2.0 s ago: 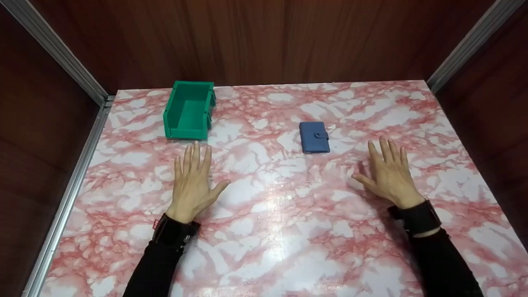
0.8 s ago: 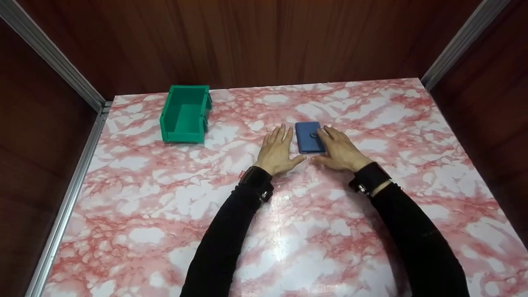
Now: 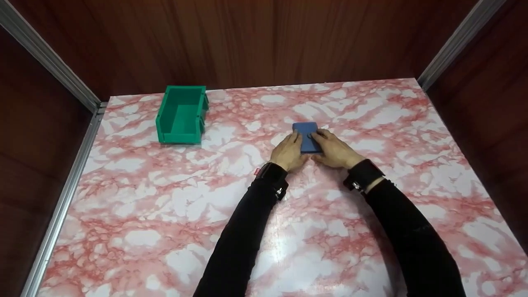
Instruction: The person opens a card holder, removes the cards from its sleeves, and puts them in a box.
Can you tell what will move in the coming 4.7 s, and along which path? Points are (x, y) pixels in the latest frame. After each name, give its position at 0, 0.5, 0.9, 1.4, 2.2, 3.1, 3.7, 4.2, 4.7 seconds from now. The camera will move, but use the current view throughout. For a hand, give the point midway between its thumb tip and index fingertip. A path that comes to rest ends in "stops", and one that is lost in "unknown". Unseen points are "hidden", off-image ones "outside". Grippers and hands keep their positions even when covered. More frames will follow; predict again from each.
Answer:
blue card holder: (307, 138) (305, 140) (298, 149) (288, 162) (276, 185) (273, 196) stops
left hand: (308, 141) (304, 144) (297, 154) (285, 170) (273, 192) (272, 202) stops
right hand: (317, 142) (316, 143) (309, 153) (297, 169) (287, 193) (285, 200) (281, 193) stops

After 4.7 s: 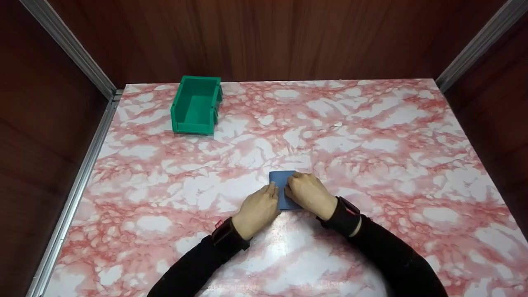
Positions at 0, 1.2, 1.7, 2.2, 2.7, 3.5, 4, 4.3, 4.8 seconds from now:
left hand: (281, 195) (280, 196) (280, 196) (280, 196) (282, 196) (301, 201) (298, 195) (295, 194) (288, 191)
right hand: (295, 186) (319, 181) (322, 187) stops

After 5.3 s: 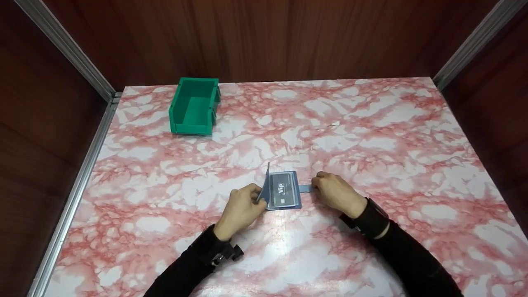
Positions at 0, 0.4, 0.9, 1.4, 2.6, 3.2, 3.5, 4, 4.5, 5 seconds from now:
blue card holder: (280, 189) (276, 189) (271, 190) stops
left hand: (268, 195) (257, 197) (251, 199) (251, 200) (250, 201) (250, 201) (250, 198) (260, 180) (277, 185) (276, 187)
right hand: (320, 187) (320, 186) (320, 186) (320, 186) (289, 187) stops

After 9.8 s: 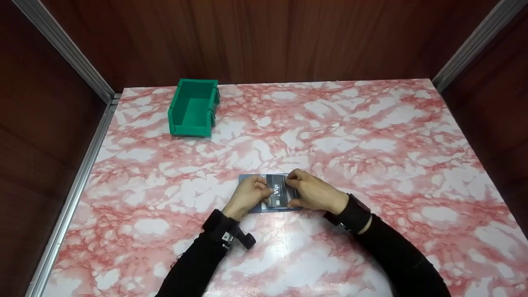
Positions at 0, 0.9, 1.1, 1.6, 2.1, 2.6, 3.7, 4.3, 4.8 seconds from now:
black VIP card: (277, 191) (272, 190) (271, 190) (270, 191) (260, 190) (235, 168) (187, 119) (187, 123) (189, 124)
left hand: (274, 186) (270, 185) (270, 185) (270, 184) (259, 183) (233, 163) (185, 117) stops

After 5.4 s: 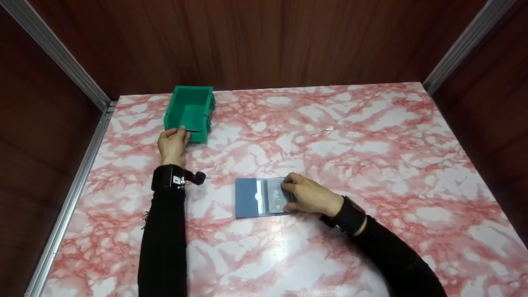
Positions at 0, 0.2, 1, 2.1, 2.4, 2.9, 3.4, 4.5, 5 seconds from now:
left hand: (185, 126) (185, 126) (209, 135) (259, 198) (259, 200) (259, 201) (259, 200) (259, 200) (267, 197)

